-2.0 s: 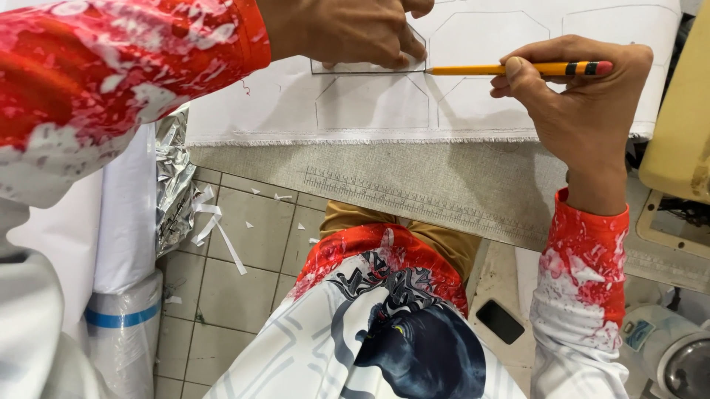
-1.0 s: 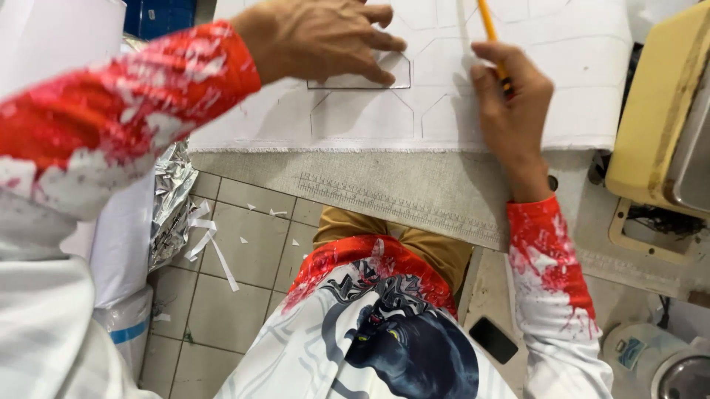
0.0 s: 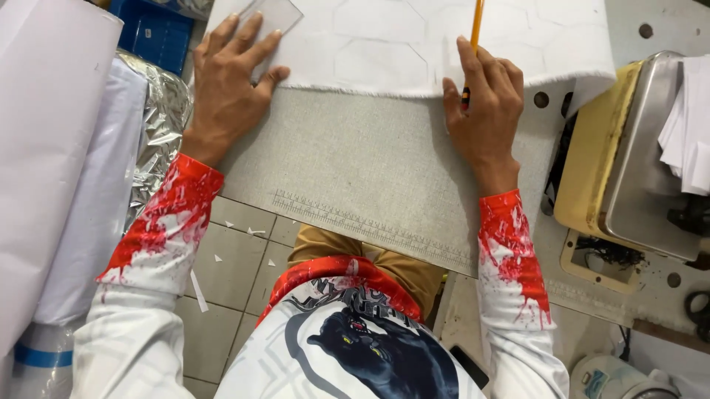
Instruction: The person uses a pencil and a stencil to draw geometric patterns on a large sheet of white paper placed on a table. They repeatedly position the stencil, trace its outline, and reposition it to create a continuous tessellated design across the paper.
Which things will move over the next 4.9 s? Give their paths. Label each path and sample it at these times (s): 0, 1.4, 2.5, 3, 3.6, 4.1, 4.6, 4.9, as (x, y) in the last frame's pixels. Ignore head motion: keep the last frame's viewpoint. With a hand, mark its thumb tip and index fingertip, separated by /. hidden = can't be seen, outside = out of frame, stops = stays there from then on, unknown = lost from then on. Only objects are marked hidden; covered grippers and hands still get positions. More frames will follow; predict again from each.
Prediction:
yellow pencil: (474, 42) (427, 53) (476, 61) (496, 49) (541, 41) (549, 34) (529, 39) (523, 57)
clear plastic stencil: (266, 20) (305, 120) (327, 141) (336, 142) (392, 110) (432, 44) (392, 20) (393, 41)
large white sheet with traced shapes: (399, 17) (340, 47) (333, 53) (388, 50) (426, 21) (327, 15) (316, 31) (361, 94)
left hand: (287, 72)/(280, 32) (314, 148)/(316, 117) (323, 165)/(336, 138) (329, 169)/(343, 141) (395, 126)/(406, 105) (459, 53)/(431, 15) (409, 34)/outside (401, 65)/(382, 7)
right hand: (451, 77)/(465, 40) (415, 93)/(420, 63) (456, 84)/(464, 68) (458, 92)/(478, 52) (518, 67)/(530, 30) (505, 66)/(533, 38) (478, 90)/(517, 43) (477, 95)/(511, 53)

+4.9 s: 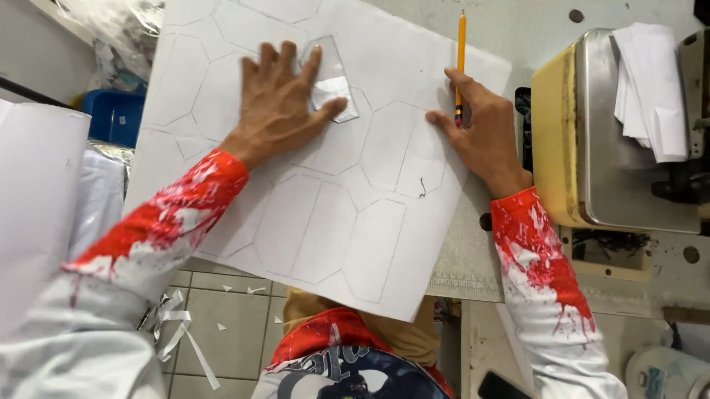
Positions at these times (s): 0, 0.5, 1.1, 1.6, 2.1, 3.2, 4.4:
yellow pencil: (460, 67) (460, 63) (522, 89) (439, 122) (440, 145) stops
clear plastic stencil: (330, 81) (324, 139) (404, 106) (372, 124) (392, 146) stops
large white sheet with traced shapes: (305, 139) (302, 178) (296, 181) (281, 194) stops
left hand: (343, 101)/(312, 52) (325, 160)/(333, 119) (376, 106)/(392, 101) (351, 144)/(360, 126) (360, 137)/(359, 116) (358, 140)/(360, 128) (357, 139)/(361, 129)
right hand: (428, 112)/(447, 66) (454, 103)/(451, 66) (527, 95)/(503, 80) (409, 125)/(423, 122) (426, 151)/(418, 128) stops

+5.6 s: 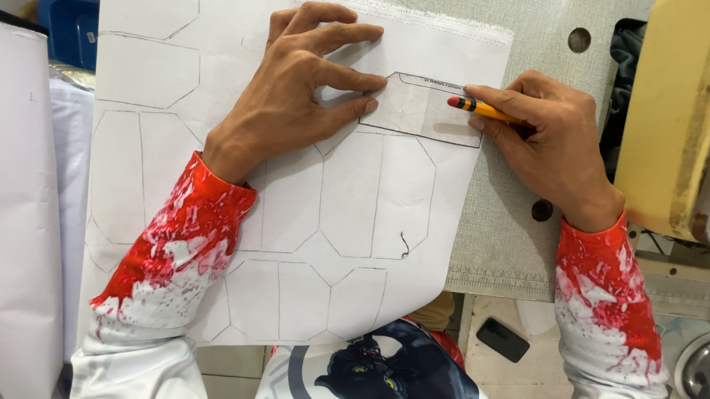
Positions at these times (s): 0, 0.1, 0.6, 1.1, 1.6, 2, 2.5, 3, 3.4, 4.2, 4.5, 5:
yellow pencil: (496, 113) (495, 113) (495, 114) (495, 114) (491, 115) (493, 116) (495, 117) (492, 118) (492, 117) (493, 117) (505, 102) (536, 31)
left hand: (380, 100)/(387, 88) (380, 100)/(387, 88) (380, 101)/(386, 89) (380, 102)/(387, 88) (387, 111)/(409, 99) (394, 125)/(419, 122) (388, 120)/(417, 126) (395, 119)/(418, 126) (420, 128)/(436, 118) (468, 208)/(463, 132) (468, 208)/(460, 132) (468, 206)/(455, 133)
right hand: (474, 116)/(471, 86) (474, 115)/(470, 85) (474, 116)/(471, 86) (474, 117)/(471, 86) (477, 115)/(468, 88) (475, 116)/(466, 89) (477, 119)/(469, 89) (475, 119)/(466, 93) (476, 119)/(465, 90) (475, 118)/(466, 89) (485, 98)/(484, 72) outside/(478, 25)

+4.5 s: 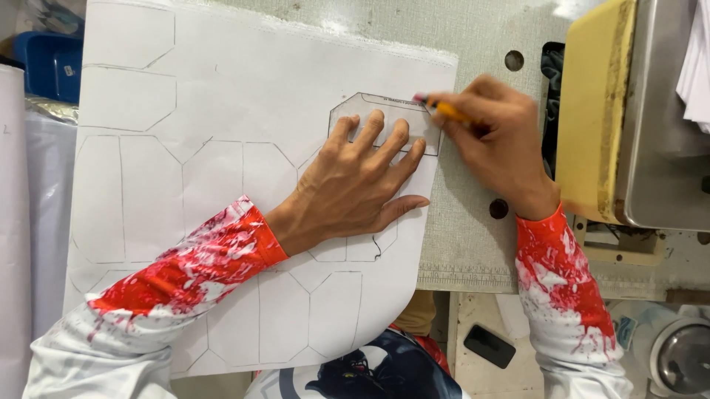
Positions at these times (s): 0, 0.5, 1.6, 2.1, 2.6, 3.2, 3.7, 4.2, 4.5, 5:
yellow pencil: (454, 112) (468, 51) (446, 76) (487, 80) (515, 97) (512, 127) (523, 149) (519, 164) (520, 180) (527, 161)
right hand: (437, 109)/(434, 87) (467, 24)/(423, 48) (374, 82)/(384, 84) (416, 88)/(419, 92) (441, 95)/(450, 103) (445, 109)/(457, 119) (456, 126)/(466, 137) (456, 137)/(466, 151) (448, 151)/(462, 167) (457, 134)/(467, 147)

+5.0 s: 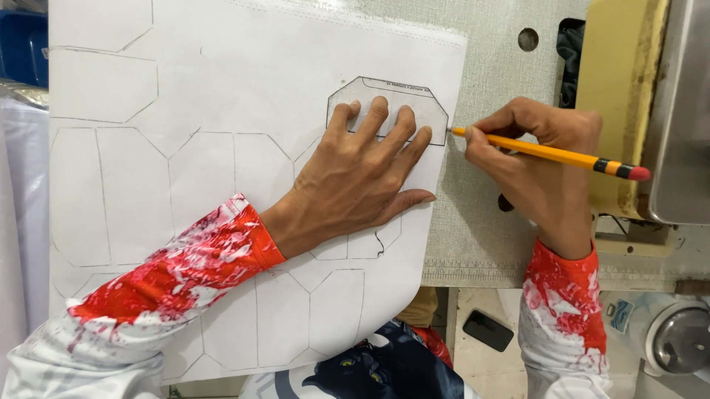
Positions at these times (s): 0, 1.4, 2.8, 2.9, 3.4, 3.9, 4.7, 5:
yellow pencil: (546, 152) (453, 147) (410, 140) (411, 140) (396, 159) (273, 78) (280, 79) (286, 80)
clear plastic stencil: (387, 111) (377, 117) (372, 108) (374, 105) (382, 110) stops
left hand: (437, 203)/(422, 126) (418, 176)/(414, 138) (363, 108)/(402, 76) (368, 110)/(399, 78) (383, 126)/(390, 87) (357, 60)/(356, 67) (342, 77)/(339, 79) (347, 79)/(348, 84)
right hand: (469, 122)/(480, 136) (426, 119)/(411, 104) (398, 113)/(397, 108) (400, 113)/(393, 106) (400, 118)/(396, 121) (389, 126)/(355, 127) (391, 124)/(354, 123) (389, 124)/(353, 121)

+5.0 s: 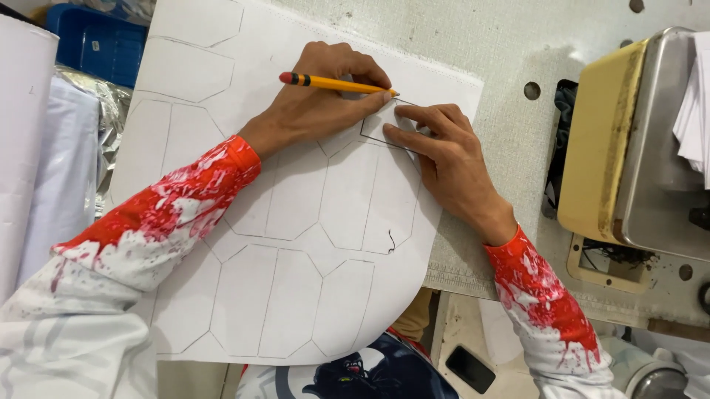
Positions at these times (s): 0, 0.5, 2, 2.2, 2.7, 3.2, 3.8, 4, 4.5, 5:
yellow pencil: (339, 85) (375, 47) (341, 87) (334, 91) (344, 87) (318, 105) (327, 149) (331, 170) (340, 176) (372, 179)
left hand: (389, 92)/(387, 96) (408, 80)/(409, 90) (375, 100)/(366, 110) (374, 104)/(369, 112) (381, 100)/(377, 107) (356, 112)/(357, 118) (354, 129)/(352, 137) (349, 147)/(341, 154) (388, 161)/(383, 165) (413, 167)/(407, 174)
right hand: (414, 136)/(386, 128) (413, 137)/(387, 128) (414, 138)/(386, 129) (415, 137)/(386, 128) (415, 137)/(386, 129) (404, 141)/(383, 130) (406, 142)/(383, 131) (408, 140)/(383, 133) (412, 143)/(384, 133) (415, 147)/(412, 152)

